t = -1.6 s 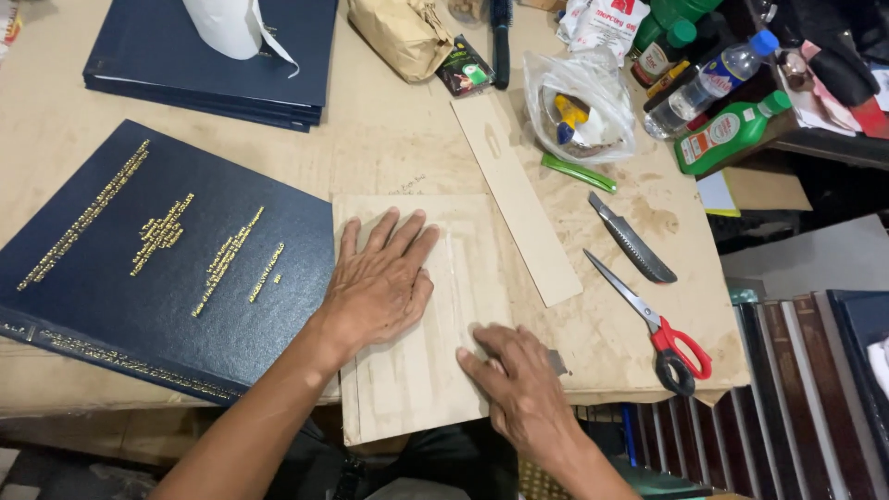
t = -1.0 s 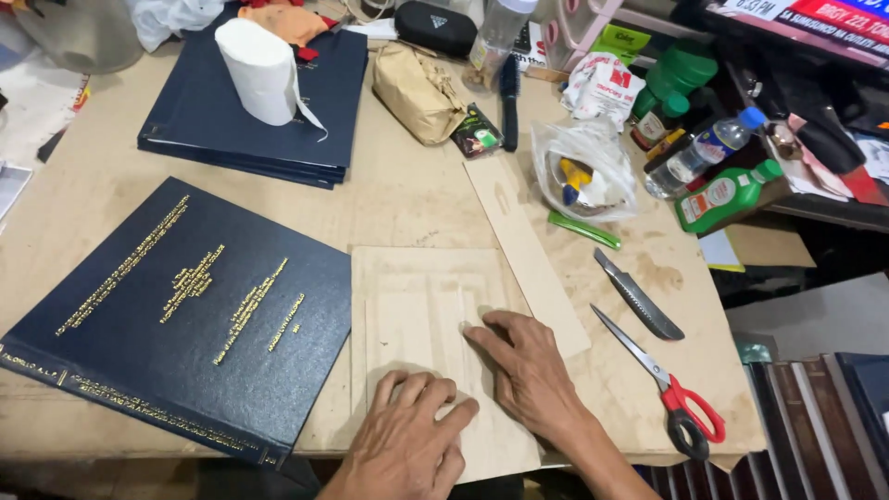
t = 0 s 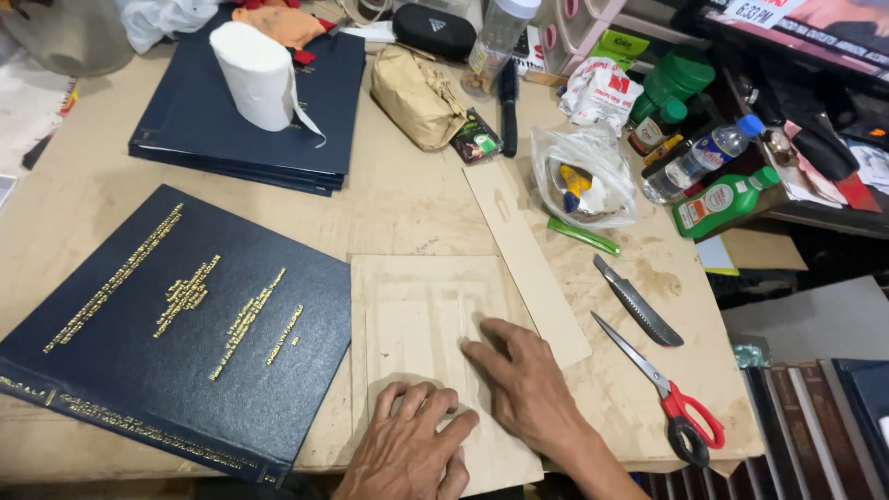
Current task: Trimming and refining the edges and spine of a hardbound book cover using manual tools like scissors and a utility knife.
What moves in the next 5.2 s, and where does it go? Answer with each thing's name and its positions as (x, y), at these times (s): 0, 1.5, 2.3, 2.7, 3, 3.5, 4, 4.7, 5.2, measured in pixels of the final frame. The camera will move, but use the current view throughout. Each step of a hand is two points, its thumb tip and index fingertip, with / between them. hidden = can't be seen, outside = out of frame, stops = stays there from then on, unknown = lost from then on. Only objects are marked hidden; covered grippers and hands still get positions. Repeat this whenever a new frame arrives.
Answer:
left hand: (454, 457)/(470, 420) outside/(462, 459) outside/(490, 447) (502, 490)/(493, 420) (495, 451)/(493, 415) (496, 421)/(489, 410) (490, 437)/(483, 412) (494, 428)/(484, 421) (489, 408)/(479, 406)
right hand: (484, 359)/(466, 336) (535, 464)/(514, 433) (570, 422)/(563, 392) (569, 427)/(563, 398) (550, 433)/(551, 395) (553, 428)/(552, 393) (532, 437)/(539, 393) (539, 434)/(542, 393) (496, 453)/(515, 396)

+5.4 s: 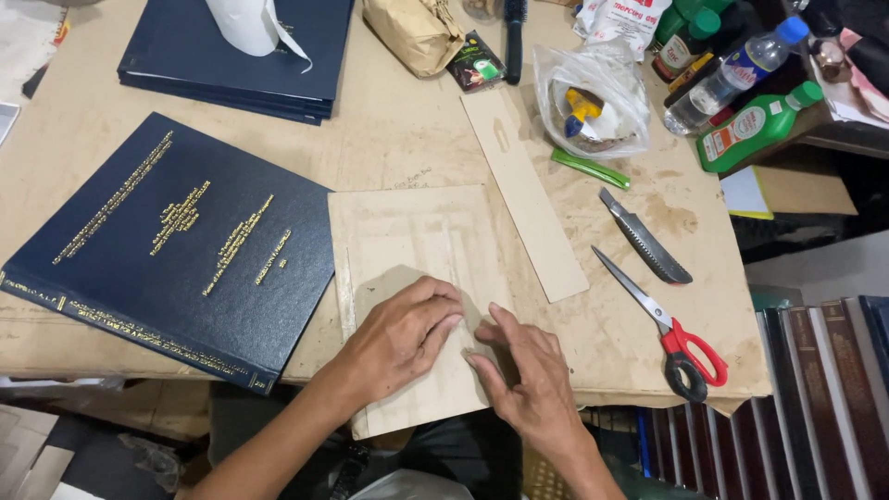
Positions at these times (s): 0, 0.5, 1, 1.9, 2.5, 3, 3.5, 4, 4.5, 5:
square tan cardboard sheet: (422, 306) (422, 306) (422, 306) (422, 306) (422, 306) (422, 306) (422, 306) (422, 306) (433, 294) (342, 306)
thin strip of tape: (457, 278) (457, 278) (453, 307) (484, 281) (526, 276) (469, 403) (421, 440) (420, 431) (477, 368) (471, 352)
left hand: (459, 319)/(464, 317) (439, 335)/(454, 324) (434, 335)/(453, 321) (460, 312)/(474, 277) (474, 342)/(481, 334) (466, 406)/(473, 433) (438, 402)/(441, 457) (390, 377)/(428, 424) (361, 424)/(347, 448) outside/(136, 489)
right hand: (468, 362)/(491, 308) (467, 345)/(472, 310) (462, 363)/(468, 316) (491, 297)/(499, 247) (571, 249)/(587, 198) (549, 355)/(552, 308) (460, 421)/(433, 344) (421, 456)/(417, 423) (479, 388)/(483, 349) unknown

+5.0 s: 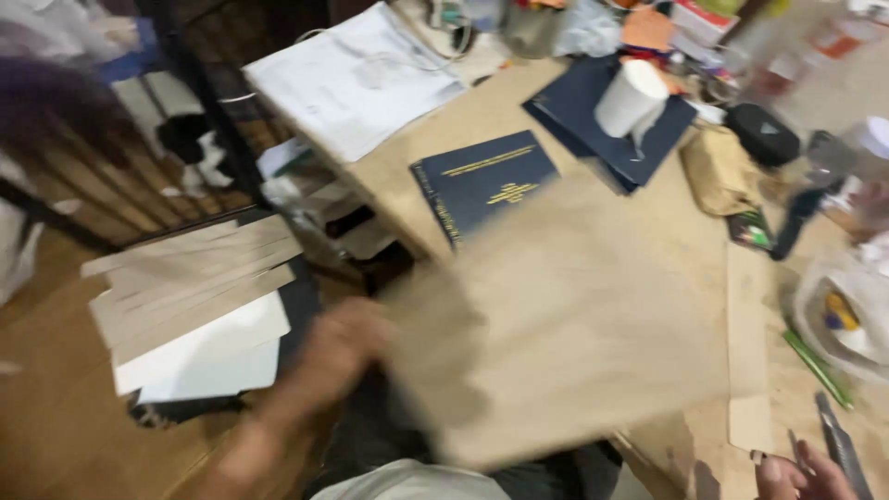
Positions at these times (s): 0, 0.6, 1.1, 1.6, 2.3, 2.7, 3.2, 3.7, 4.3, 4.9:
square tan cardboard sheet: (556, 322) (198, 261) (242, 256) (280, 251) hidden hidden hidden hidden hidden hidden
navy book cover with gold lettering: (483, 187) (483, 187) (483, 187) (483, 187) (562, 275) (624, 345) (617, 332) (617, 324) stops
thin strip of tape: (673, 420) (678, 400) (702, 425) (721, 469) (725, 466) (642, 368) (616, 295) stops
left hand: (382, 335)/(390, 330) (344, 363)/(314, 290) (508, 351)/(543, 315) (433, 266)/(432, 266) unknown

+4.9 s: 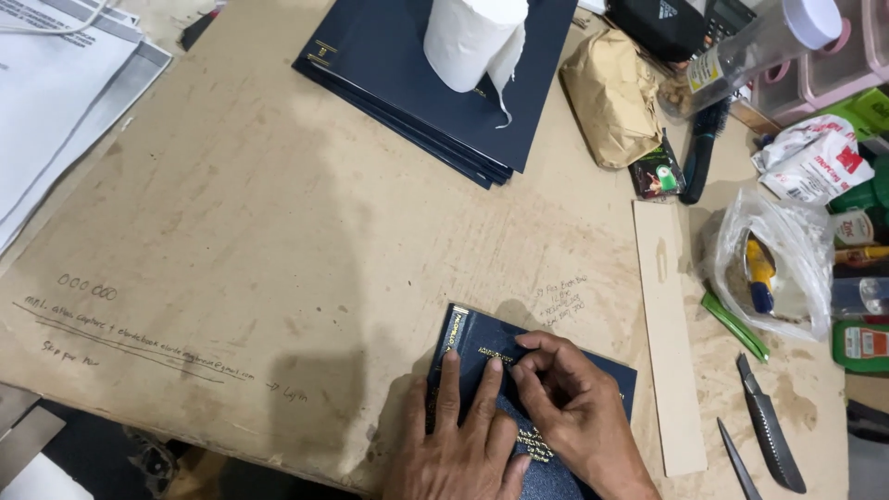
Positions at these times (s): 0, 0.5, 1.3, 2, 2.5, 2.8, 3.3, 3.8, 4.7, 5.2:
navy book cover with gold lettering: (525, 426) (525, 426) (525, 426) (525, 426) (525, 426) (525, 426) (530, 442) (508, 454) (556, 364) (556, 364)
thin strip of tape: (510, 364) (512, 364) (513, 365) (528, 367) (531, 368) (530, 368) (564, 385) (664, 491) outside outside
left hand: (523, 459)/(493, 429) (526, 457)/(498, 426) (528, 452)/(498, 420) (529, 437)/(493, 417) (533, 439)/(492, 420) (532, 438)/(490, 425) (479, 496)/(464, 465) outside outside outside
right hand: (520, 373)/(514, 345) (520, 372)/(515, 345) (520, 372)/(519, 343) (532, 370)/(542, 347) (532, 373)/(542, 345) (532, 374)/(540, 347) (571, 395)/(583, 355) outside/(692, 463) outside outside

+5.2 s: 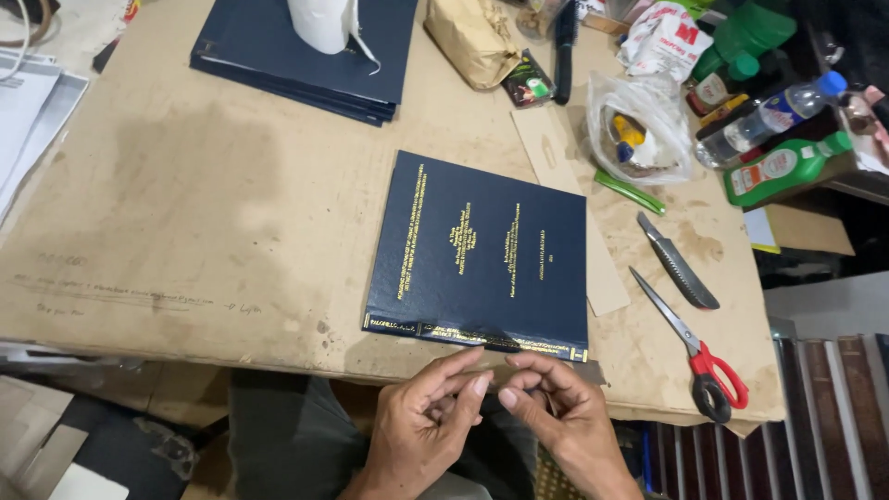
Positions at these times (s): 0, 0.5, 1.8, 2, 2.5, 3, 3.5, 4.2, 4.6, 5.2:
thin strip of tape: (497, 371) (475, 370) (446, 337) (444, 334) stops
left hand: (484, 388)/(481, 348) (454, 388)/(451, 350) (442, 410)/(433, 403) (444, 402)/(433, 398) (444, 395)/(433, 398) (442, 388)/(435, 391) (440, 381)/(434, 392) (441, 381)/(437, 390) stops
right hand: (506, 396)/(507, 361) (499, 380)/(490, 348) (451, 339)/(460, 317) (449, 338)/(458, 315) (448, 337)/(455, 313) stops

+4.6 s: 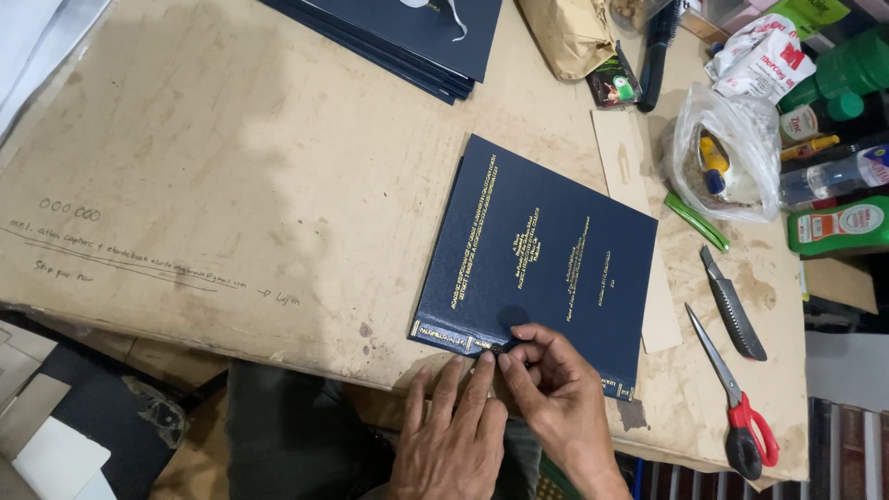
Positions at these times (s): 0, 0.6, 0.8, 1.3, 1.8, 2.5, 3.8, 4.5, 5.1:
thin strip of tape: (499, 350) (498, 349) (499, 349) (498, 351) (501, 350) (498, 350) (502, 350) (499, 349) (530, 362)
left hand: (497, 408)/(489, 415) (495, 403)/(490, 412) (491, 403)/(489, 408) (489, 415)/(485, 418) (488, 413)/(489, 397) (485, 416)/(483, 412) (485, 415)/(466, 403) (488, 418)/(475, 405) (486, 417)/(473, 406)
right hand: (505, 361)/(508, 333) (506, 360)/(509, 333) (506, 360)/(509, 333) (507, 359)/(511, 332) (508, 359)/(512, 332) (505, 358)/(512, 331) (507, 360)/(512, 332) (507, 358)/(513, 330) (532, 370)/(527, 353)

